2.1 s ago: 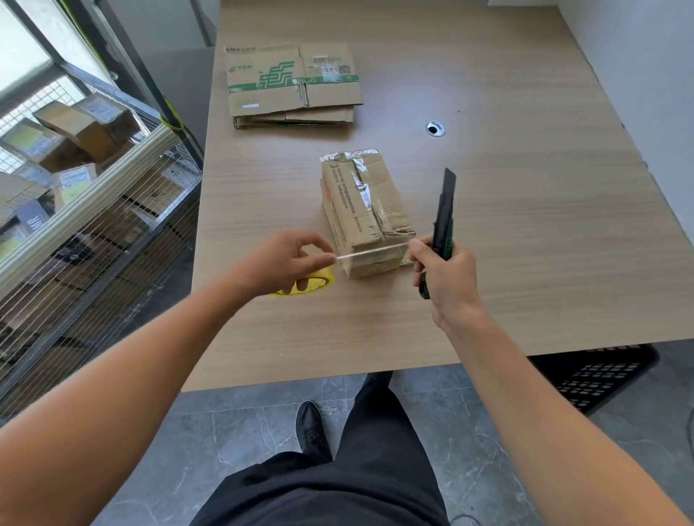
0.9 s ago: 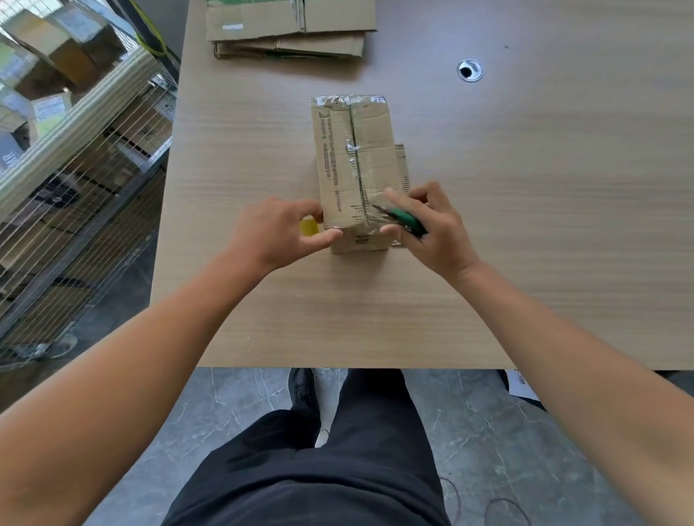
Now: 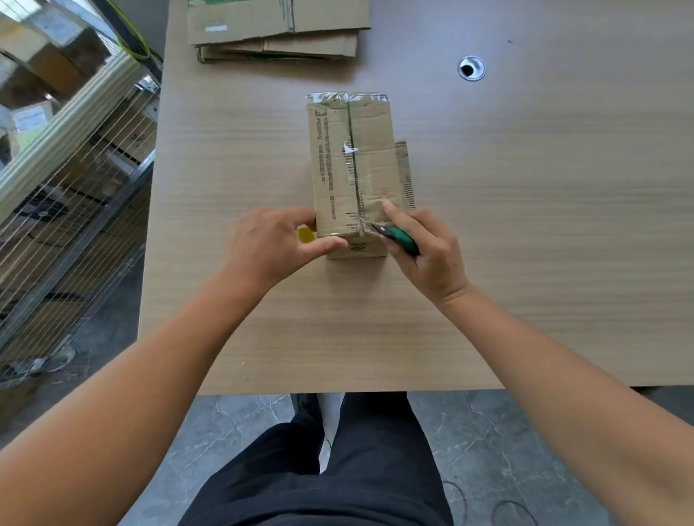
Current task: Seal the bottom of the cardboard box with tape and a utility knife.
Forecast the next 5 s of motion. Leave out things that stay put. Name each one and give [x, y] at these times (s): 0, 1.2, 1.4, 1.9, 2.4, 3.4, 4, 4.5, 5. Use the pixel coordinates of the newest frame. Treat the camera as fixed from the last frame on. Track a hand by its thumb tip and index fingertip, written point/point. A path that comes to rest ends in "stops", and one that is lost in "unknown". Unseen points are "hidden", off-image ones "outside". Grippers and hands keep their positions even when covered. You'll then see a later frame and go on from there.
plain brown cardboard box with white label: [356, 174] [331, 189] [326, 187] [319, 181] [361, 181] [361, 181] [353, 160] [328, 186] [337, 196]
yellow roll of clear tape: [304, 233] [272, 286] [252, 288] [208, 293] [171, 297] [119, 318] [143, 305] [163, 294] [163, 294]
green and black utility knife: [396, 236] [344, 287] [347, 285] [372, 304] [310, 310] [262, 295] stops
left hand: [343, 237]/[323, 221] [301, 248]/[294, 258] [306, 256]/[305, 260] [251, 240]/[245, 249] [218, 309]/[216, 299] [226, 274]/[214, 239] [309, 150]/[318, 112] [214, 163]/[247, 173] [294, 241]/[261, 149]
right hand: [387, 231]/[393, 200] [330, 280]/[354, 299] [329, 279]/[355, 281] [361, 300]/[385, 295] [298, 307]/[320, 331] [260, 279]/[281, 251] [472, 170]/[463, 152] [375, 185]/[400, 157] [369, 199]/[371, 164]

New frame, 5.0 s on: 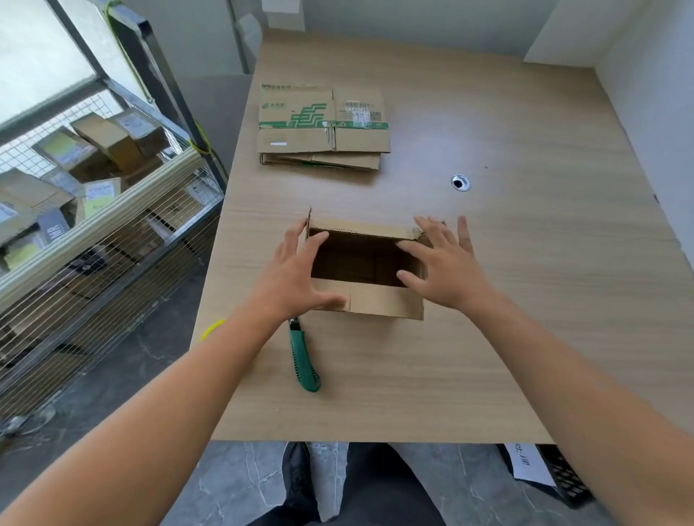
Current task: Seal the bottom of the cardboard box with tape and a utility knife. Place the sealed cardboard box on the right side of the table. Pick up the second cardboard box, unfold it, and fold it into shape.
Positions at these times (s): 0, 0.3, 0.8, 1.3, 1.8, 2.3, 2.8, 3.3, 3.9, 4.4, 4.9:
plain brown cardboard box with white label: [365, 268] [362, 255] [362, 266] [440, 232] [568, 173] [633, 132] stops
cardboard box with green print: [323, 119] [323, 119] [323, 119] [323, 119] [323, 119] [323, 119] [323, 119] [322, 126] [346, 166] [429, 245] [457, 270]
left hand: [346, 299]/[326, 232] [331, 278]/[304, 213] [349, 249]/[313, 219] [434, 235]/[414, 221] [567, 162]/[564, 157] [645, 116]/[631, 116] [505, 138]/[492, 129] [292, 120]/[268, 125] [305, 151]/[287, 148] [419, 238]/[370, 219] [474, 294]/[420, 251]
right hand: [400, 271]/[400, 247] [397, 244]/[403, 217] [395, 252]/[388, 233] [489, 239]/[496, 225] [650, 205]/[658, 191] outside [539, 137]/[538, 123] [363, 125]/[378, 109] [401, 137]/[422, 135] [493, 245]/[490, 235] [546, 271]/[534, 243]

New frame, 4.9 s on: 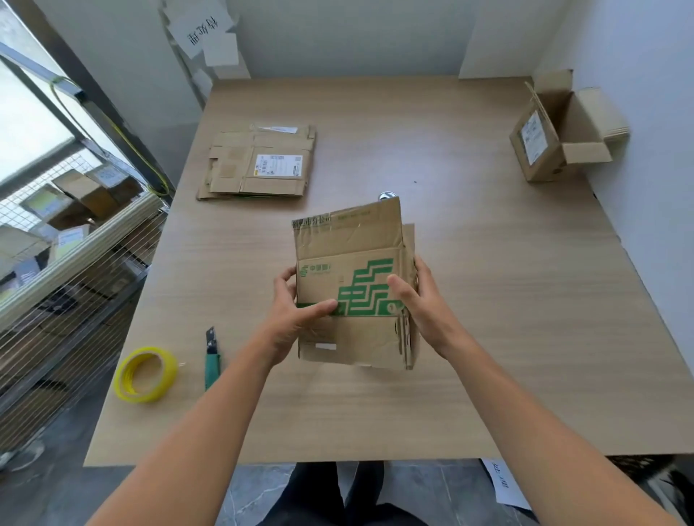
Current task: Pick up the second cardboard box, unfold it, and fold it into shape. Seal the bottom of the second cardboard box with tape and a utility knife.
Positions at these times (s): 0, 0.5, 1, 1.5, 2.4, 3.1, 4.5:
cardboard box with green print: [354, 284] [349, 289] [348, 301] [347, 306] [345, 330] [335, 331] [331, 328]
yellow roll of clear tape: [145, 374] [145, 374] [145, 374] [145, 374] [145, 374] [145, 374] [300, 318]
left hand: [336, 307]/[303, 269] [319, 316]/[310, 294] [303, 309]/[295, 302] [319, 287]/[302, 257] [310, 330]/[297, 322] [288, 323]/[281, 310] [311, 340]/[302, 337]
right hand: [386, 280]/[409, 252] [381, 320]/[390, 275] [373, 319]/[394, 281] [371, 318]/[415, 264] [378, 307]/[387, 288] [325, 343]/[333, 307] [335, 328]/[334, 323]

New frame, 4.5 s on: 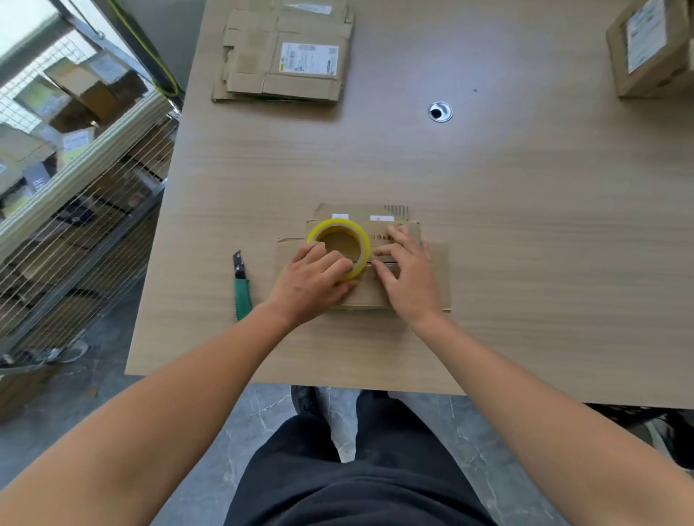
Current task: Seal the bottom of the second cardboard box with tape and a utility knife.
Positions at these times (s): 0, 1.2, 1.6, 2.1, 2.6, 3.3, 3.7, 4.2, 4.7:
cardboard box with green print: [367, 260] [365, 262] [366, 260] [366, 258] [354, 267] [338, 278] [339, 279] [341, 282] [350, 273]
yellow roll of clear tape: [338, 248] [338, 244] [340, 242] [340, 243] [312, 246] [250, 301] [254, 313] [253, 317] [264, 299]
left hand: [351, 273]/[341, 269] [354, 268]/[342, 262] [354, 269]/[343, 261] [357, 268]/[342, 262] [332, 243]/[312, 234] [276, 287]/[280, 264] [275, 300]/[283, 268] [274, 304]/[282, 272] [288, 288]/[296, 255]
right hand: [377, 261]/[376, 256] [428, 257]/[434, 263] [424, 257]/[420, 264] [397, 250]/[428, 231] [397, 244]/[422, 226] [360, 258]/[392, 223] [357, 260]/[389, 223] [355, 265]/[385, 225] [341, 285]/[354, 246]

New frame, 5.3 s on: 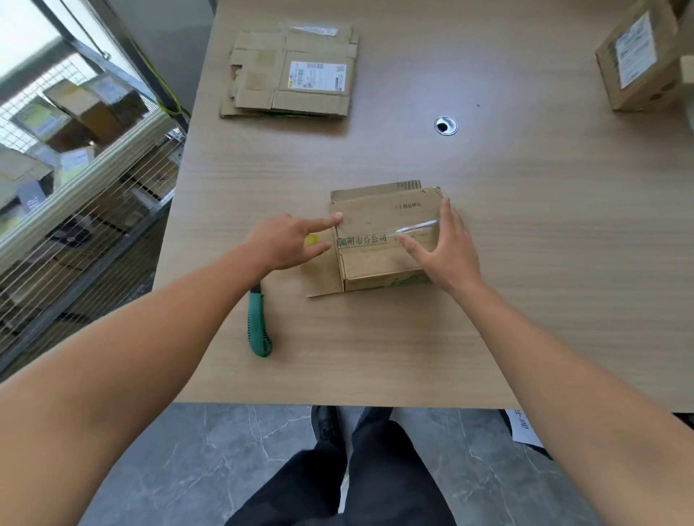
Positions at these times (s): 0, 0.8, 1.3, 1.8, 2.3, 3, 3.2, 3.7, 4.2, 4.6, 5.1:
cardboard box with green print: [387, 239] [374, 237] [374, 237] [382, 233] [380, 232] [379, 230] [389, 235] [381, 225] [346, 229] [346, 218] [346, 218]
yellow roll of clear tape: [311, 241] [315, 230] [315, 231] [292, 246] [278, 247] [316, 205] [324, 215] [320, 232] [285, 277] [294, 303] [332, 342]
green and black utility knife: [257, 319] [231, 303] [306, 240] [305, 229] [298, 237] [327, 235] [346, 236] [343, 234] [352, 241] [362, 285] [387, 346]
left hand: [330, 240]/[341, 210] [324, 233]/[341, 210] [327, 231]/[342, 206] [306, 233]/[317, 233] [306, 234]/[299, 235] [322, 234]/[319, 204] [333, 239]/[325, 213] [332, 248]/[322, 231] [295, 276]/[298, 279] [308, 286]/[321, 287] [346, 317]/[359, 321]
right hand: [401, 237]/[448, 200] [253, 319]/[271, 306] [359, 268]/[351, 284] [334, 251]/[352, 248] [338, 259]/[349, 260] [340, 263]/[358, 254] [343, 261]/[369, 260] [344, 258]/[370, 258] [345, 269]/[390, 238] [351, 283]/[361, 274] [359, 316]/[368, 323]

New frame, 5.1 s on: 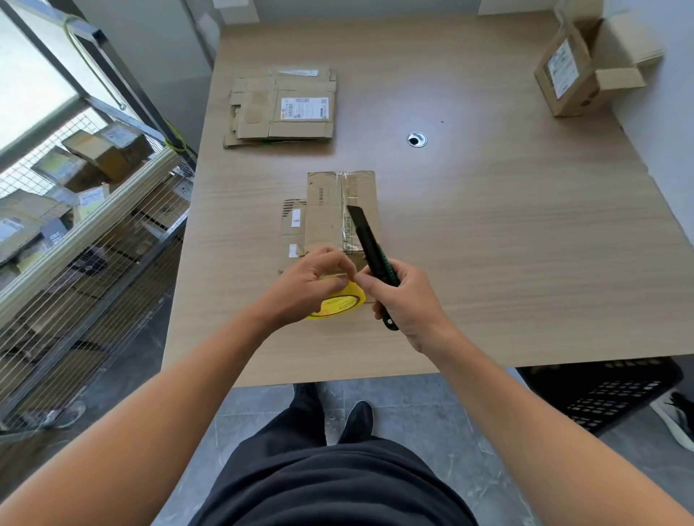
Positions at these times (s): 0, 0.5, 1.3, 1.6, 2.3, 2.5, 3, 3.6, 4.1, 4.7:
yellow roll of clear tape: [336, 298] [341, 283] [270, 264] [287, 258] [291, 240] [294, 240] [298, 244] [298, 283] [292, 280] [289, 268]
green and black utility knife: [374, 264] [382, 263] [408, 237] [398, 241] [388, 229] [379, 232] [393, 225] [332, 257] [329, 276] [326, 280]
left hand: [345, 278]/[356, 279] [353, 274]/[361, 267] [293, 248]/[290, 252] [302, 247]/[297, 251] [310, 242]/[294, 240] [311, 238]/[294, 241] [318, 244]/[300, 248] [309, 266]/[316, 261] [303, 267]/[299, 266] [298, 262]/[295, 263]
right hand: [356, 277]/[363, 281] [361, 269]/[365, 271] [384, 250]/[388, 249] [382, 252]/[385, 251] [374, 235]/[380, 228] [372, 235]/[378, 223] [378, 231]/[388, 218] [333, 267]/[346, 264] [331, 276]/[339, 292] [327, 281]/[340, 301]

